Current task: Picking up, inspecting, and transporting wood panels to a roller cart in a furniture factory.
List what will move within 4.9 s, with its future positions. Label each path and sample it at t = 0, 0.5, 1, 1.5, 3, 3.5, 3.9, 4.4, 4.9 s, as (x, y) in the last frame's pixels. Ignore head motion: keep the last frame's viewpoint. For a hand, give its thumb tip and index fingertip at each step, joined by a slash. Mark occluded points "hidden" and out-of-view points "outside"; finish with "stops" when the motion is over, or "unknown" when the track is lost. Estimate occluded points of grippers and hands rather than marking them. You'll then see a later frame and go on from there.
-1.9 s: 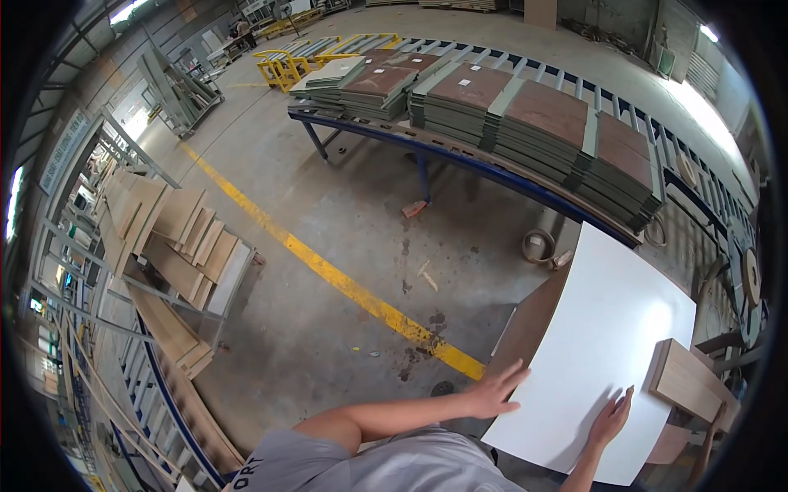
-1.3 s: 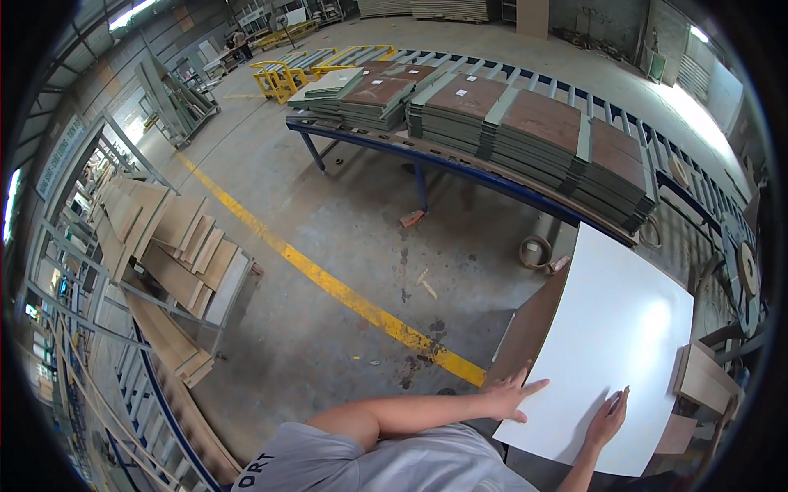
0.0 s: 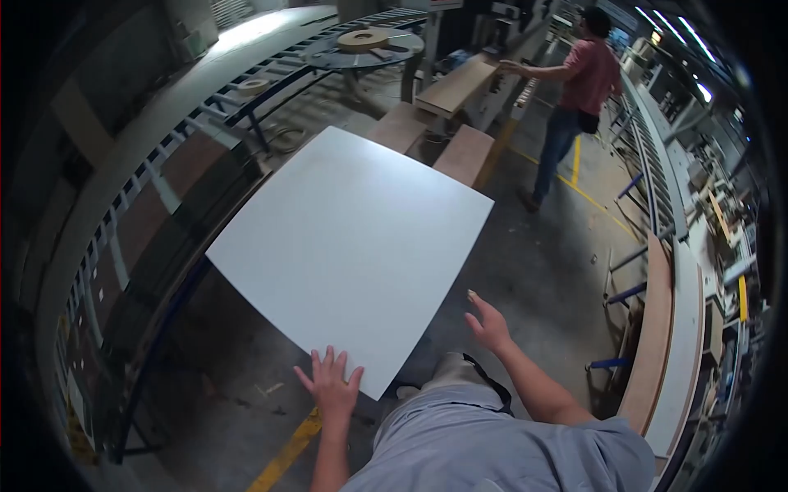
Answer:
left hand: (362, 370)/(344, 354) (345, 355)/(334, 356) (356, 346)/(331, 346) (369, 293)/(347, 297) (520, 175)/(513, 171) (533, 101)/(526, 88) (532, 105)/(527, 90) (542, 88)/(537, 75) (576, 27)/(570, 13)
right hand: (468, 318)/(472, 293) (524, 399)/(521, 398) (570, 390)/(568, 391) (565, 344)/(561, 344) (593, 214)/(591, 216) unknown

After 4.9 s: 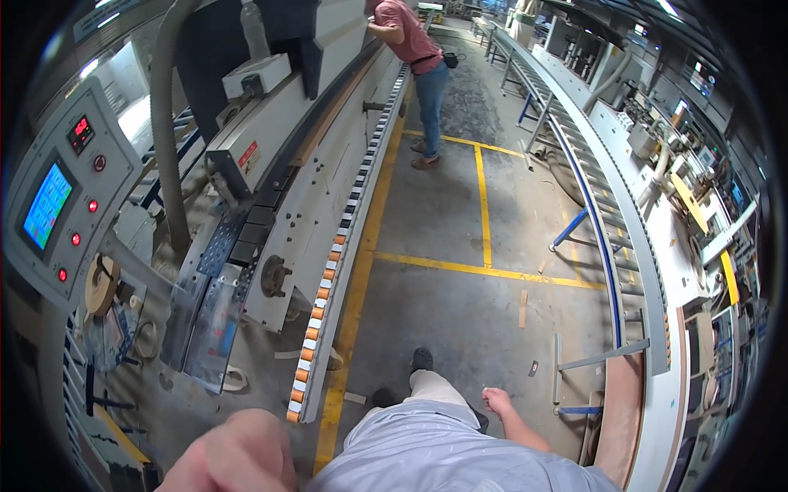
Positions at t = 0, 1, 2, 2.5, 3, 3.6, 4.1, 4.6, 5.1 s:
small pale yellow chalk stick: hidden hidden hidden hidden hidden hidden hidden (571, 127) (588, 116)
right hand: (483, 392)/(482, 394) (480, 396)/(479, 399) (488, 397)/(486, 400) (506, 382)/(505, 387) (546, 312)/(544, 317) (535, 224)/(534, 226) (532, 238)/(531, 239) (569, 127)/(571, 129) (579, 117)/(590, 118)

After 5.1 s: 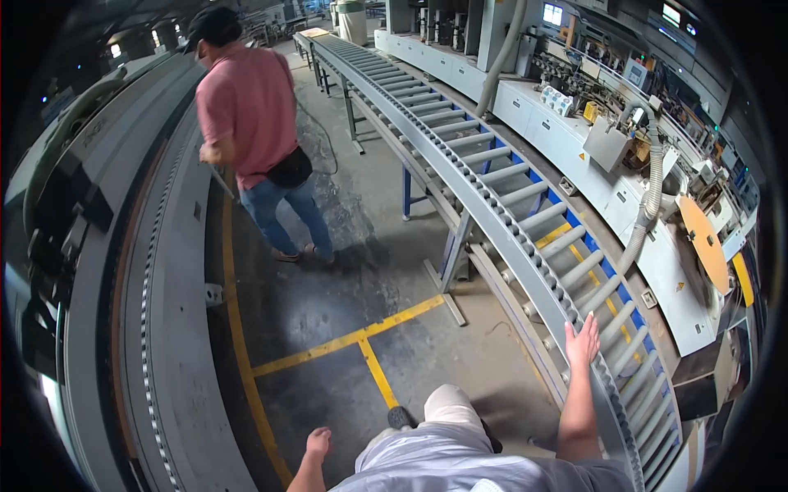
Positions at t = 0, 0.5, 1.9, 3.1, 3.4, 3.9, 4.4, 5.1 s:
small pale yellow chalk stick: (591, 314) (509, 211) (395, 98) (364, 71) (355, 65) (341, 55) (339, 53) (330, 46)
left hand: (330, 432)/(332, 430) (361, 332)/(358, 332) (311, 189)/(312, 193) (286, 137)/(286, 141) (287, 137)/(288, 140) (284, 117)/(283, 120) (280, 120)/(280, 123) (280, 96)/(280, 100)
right hand: (570, 328)/(594, 313) (497, 236)/(514, 211) (389, 109)/(398, 97) (358, 79)/(366, 70) (349, 73)/(357, 64) (336, 62)/(343, 55) (334, 59)/(340, 53) (324, 52)/(331, 46)

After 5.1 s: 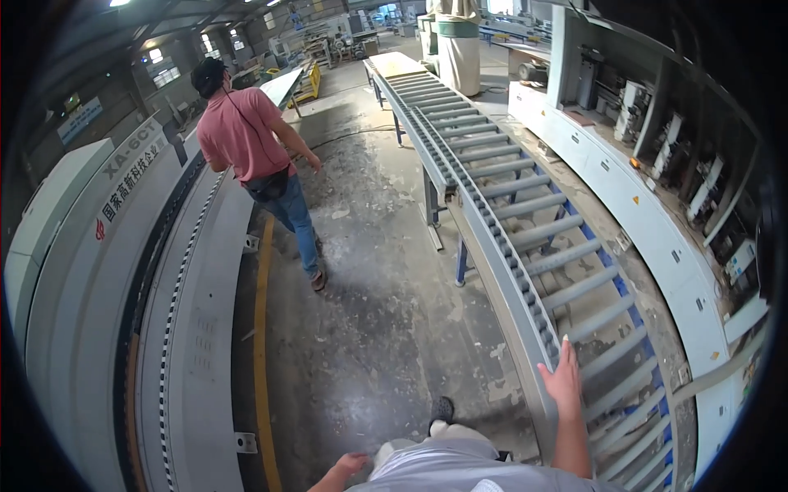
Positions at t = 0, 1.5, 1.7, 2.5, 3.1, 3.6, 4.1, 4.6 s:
small pale yellow chalk stick: (565, 338) (464, 163) (449, 136) (419, 103) (405, 89) (367, 68) (377, 62) (364, 57)
left hand: (364, 455)/(364, 454) (329, 258)/(331, 263) (324, 215)/(324, 219) (336, 202)/(335, 206) (341, 143)/(340, 148) (343, 139)/(344, 143) (330, 109)/(330, 111) (334, 103)/(334, 105)
right hand: (542, 369)/(569, 340) (457, 180)/(468, 163) (438, 148)/(452, 137) (412, 109)/(422, 104) (404, 89)/(405, 89) (367, 70)/(367, 69) (376, 64)/(377, 63) (364, 58)/(364, 57)

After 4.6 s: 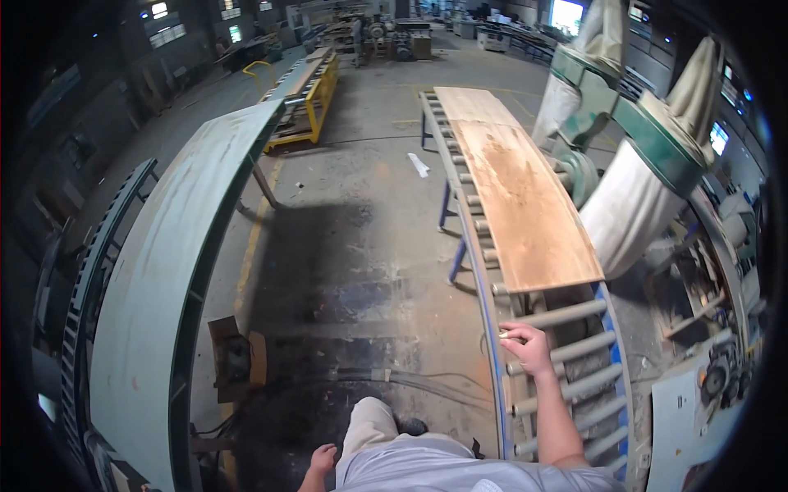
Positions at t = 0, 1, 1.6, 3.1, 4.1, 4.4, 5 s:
small pale yellow chalk stick: (504, 335) hidden hidden hidden (249, 109) (276, 116) (249, 153)
left hand: (338, 448)/(339, 445) (337, 228)/(337, 233) (330, 195)/(332, 199) (310, 140)/(309, 146) (346, 134)/(349, 139) (376, 128)/(376, 129) (367, 158)/(368, 164)
right hand: (505, 343)/(506, 338) (447, 245)/(450, 249) (407, 140)/(409, 140) (267, 108)/(262, 107) (259, 111)/(249, 108) (283, 114)/(275, 113) (260, 150)/(248, 150)

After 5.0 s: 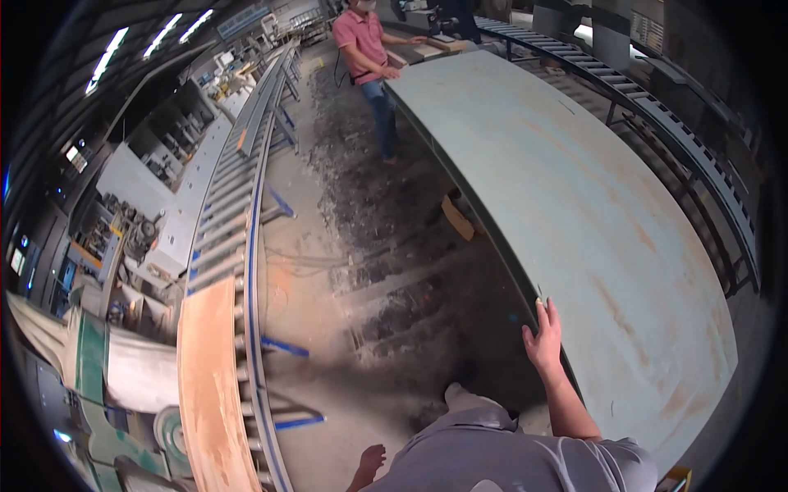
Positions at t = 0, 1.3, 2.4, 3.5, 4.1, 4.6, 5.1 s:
small pale yellow chalk stick: (539, 301) (543, 250) stops
left hand: (385, 448)/(386, 443) (451, 144)/(442, 152) stops
right hand: (532, 330)/(545, 303) (524, 271)/(543, 248) stops

